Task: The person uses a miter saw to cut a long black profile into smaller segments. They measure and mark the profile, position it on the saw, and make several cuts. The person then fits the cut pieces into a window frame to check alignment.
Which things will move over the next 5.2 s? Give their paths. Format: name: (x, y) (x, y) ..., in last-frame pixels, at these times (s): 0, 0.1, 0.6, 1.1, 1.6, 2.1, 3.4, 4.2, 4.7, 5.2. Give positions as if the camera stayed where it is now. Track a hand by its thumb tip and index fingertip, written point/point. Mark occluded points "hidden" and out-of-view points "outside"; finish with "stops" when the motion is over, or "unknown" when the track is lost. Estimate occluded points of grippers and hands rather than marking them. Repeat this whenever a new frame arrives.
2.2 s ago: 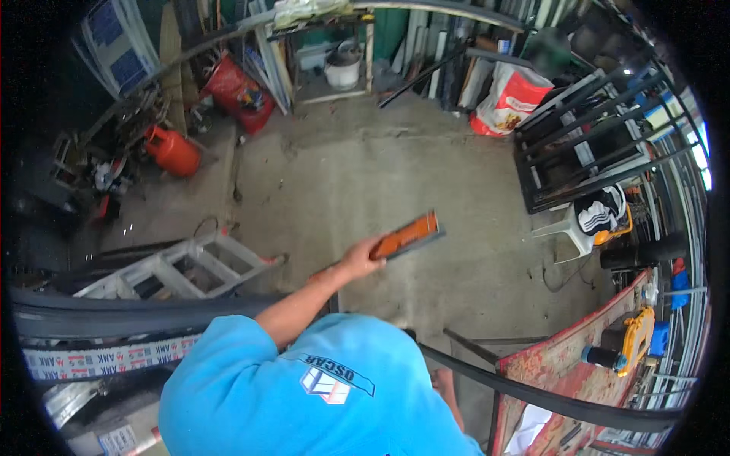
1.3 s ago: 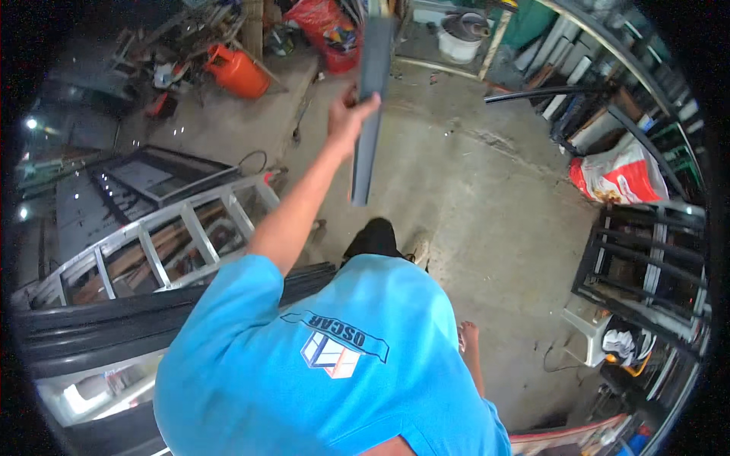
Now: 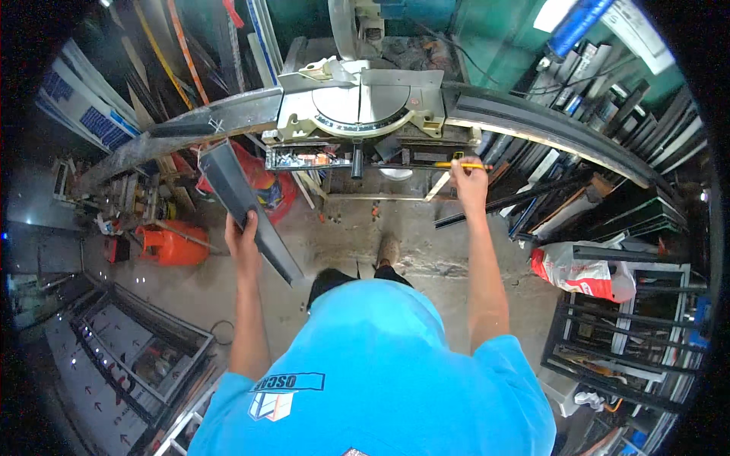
black profile with orange film: (250, 212) (250, 198) (285, 164) (313, 151) (345, 151) (374, 165) (375, 172) stops
yellow pencil: (462, 165) (463, 150) (461, 122) (449, 123) (429, 105) stops
miter saw head with teal handle: (363, 16) (363, 16) (363, 16) (363, 16) (363, 16) outside outside (374, 2) (375, 15) (373, 18)
left hand: (251, 209)/(243, 199) (259, 201)/(247, 190) (290, 175)/(273, 158) (313, 150)/(306, 142) (344, 137)/(345, 138) (373, 130)/(372, 146) (376, 139)/(376, 154) (376, 140)/(376, 157) (375, 142)/(371, 160) (375, 142)/(369, 161)
right hand: (456, 160)/(457, 162) (459, 145)/(458, 148) (453, 114)/(453, 120) (443, 125)/(450, 128) (363, 89)/(351, 61) (357, 8)/outside outside outside (354, 1)/outside (354, 5)/outside

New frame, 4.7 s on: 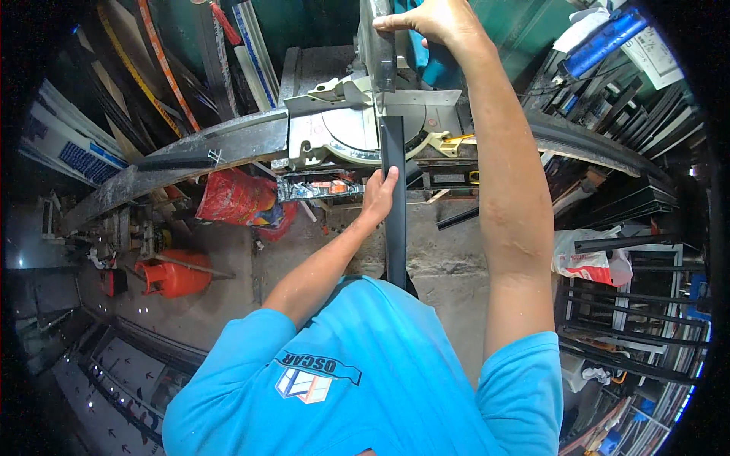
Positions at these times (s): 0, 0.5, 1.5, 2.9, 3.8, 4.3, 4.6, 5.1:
black profile with orange film: (396, 199) (395, 199) (395, 200) (396, 200) (396, 199) (392, 200) (327, 184) (325, 130)
miter saw head with teal handle: (405, 40) (403, 43) (398, 47) (401, 55) (400, 58) (395, 38) (403, 22) (395, 10)
left hand: (393, 168)/(387, 185) (392, 167)/(385, 186) (393, 167)/(390, 183) (394, 169)/(393, 182) (392, 168)/(389, 185) (387, 167)/(388, 182) (292, 145)/(307, 149) (282, 126)/(284, 127)
right hand: (385, 23)/outside (383, 28)/outside (382, 35)/outside (379, 53)/(429, 5) (376, 60)/(426, 10) (375, 23)/outside (390, 4)/outside outside

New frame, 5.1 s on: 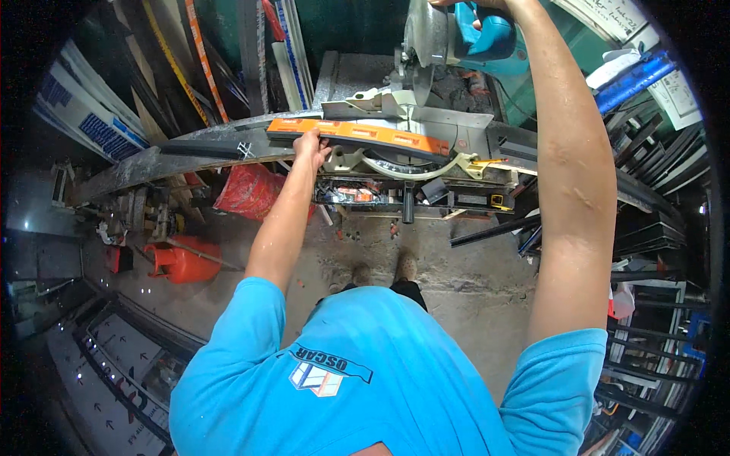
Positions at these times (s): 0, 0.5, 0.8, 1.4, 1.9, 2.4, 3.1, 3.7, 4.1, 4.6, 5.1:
black profile with orange film: (358, 137) (360, 137) (362, 146) (360, 167) (413, 215) (419, 221) stops
miter saw head with teal handle: (447, 32) (450, 32) (449, 31) (446, 31) (453, 35) (450, 52) (447, 66) (444, 71) (444, 73) (444, 77) (443, 79)
left hand: (316, 128)/(317, 128) (376, 147)/(374, 128) (375, 160)/(389, 140) (365, 147)/(360, 140) (415, 175)/(412, 182) (424, 183)/(417, 195) (422, 181)/(414, 196) (421, 182)/(412, 197) (422, 181)/(413, 195) stops
right hand: (439, 4)/(458, 6) (442, 7)/(475, 8) (438, 9)/(462, 9) (436, 5)/(471, 6) (446, 14)/(461, 13) (441, 38)/(480, 7) (438, 58)/(483, 30) (436, 67)/(483, 36) (435, 69)/(480, 35) (438, 72)/(481, 36) (428, 83)/(482, 42)

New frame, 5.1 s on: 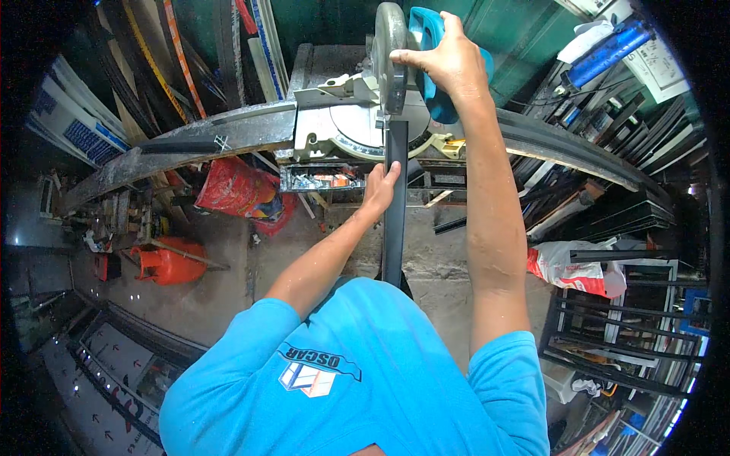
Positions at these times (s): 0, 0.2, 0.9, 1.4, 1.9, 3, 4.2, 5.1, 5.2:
black profile with orange film: (395, 202) (396, 201) (396, 202) (395, 201) (395, 201) (255, 219) (327, 125) (294, 115) (299, 113)
miter saw head with teal handle: (412, 60) (412, 62) (414, 66) (414, 67) (413, 69) (414, 25) stops
left hand: (398, 162)/(392, 175) (397, 163)/(394, 173) (397, 161)/(389, 179) (396, 161)/(387, 178) (396, 162)/(387, 179) (232, 201)/(239, 199) (363, 148)/(368, 118) (328, 118)/(333, 103) (333, 117)/(337, 103)

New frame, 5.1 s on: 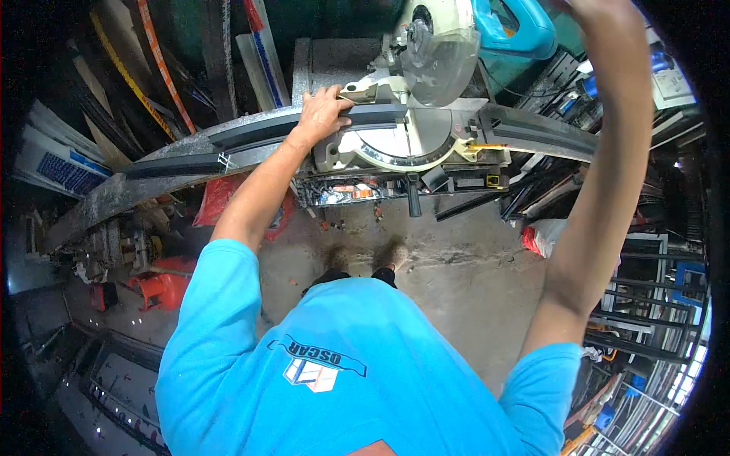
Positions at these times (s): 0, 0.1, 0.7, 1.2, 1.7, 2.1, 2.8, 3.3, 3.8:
miter saw head with teal handle: (464, 40) (464, 40) (471, 46) (462, 82) stops
right hand: outside outside outside/(507, 6) (527, 52)/(509, 73) (527, 59)/(507, 81) (528, 62)/(506, 83) stops

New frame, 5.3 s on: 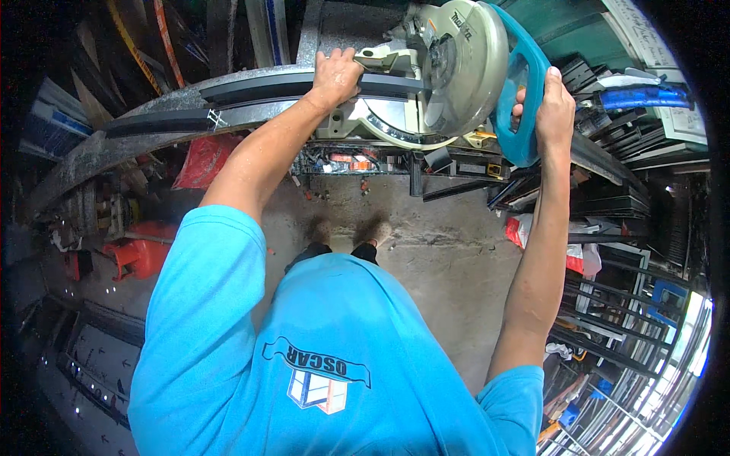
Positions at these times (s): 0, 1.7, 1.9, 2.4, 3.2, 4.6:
black profile with orange film: (316, 83) (315, 84) (314, 84) (316, 84) (295, 73) (298, 88)
miter saw head with teal handle: (480, 72) (480, 73) (478, 73) (478, 71) (489, 47) (485, 50)
left hand: (354, 90)/(356, 76) (354, 89)/(358, 75) (353, 89)/(358, 74) (354, 90)/(357, 75) (327, 75)/(320, 60) (344, 91)/(347, 75)
right hand: (555, 68)/(528, 83) (556, 64)/(528, 80) (553, 67)/(526, 82) (552, 63)/(525, 77) (559, 4)/(539, 33) (563, 21)/(531, 37)

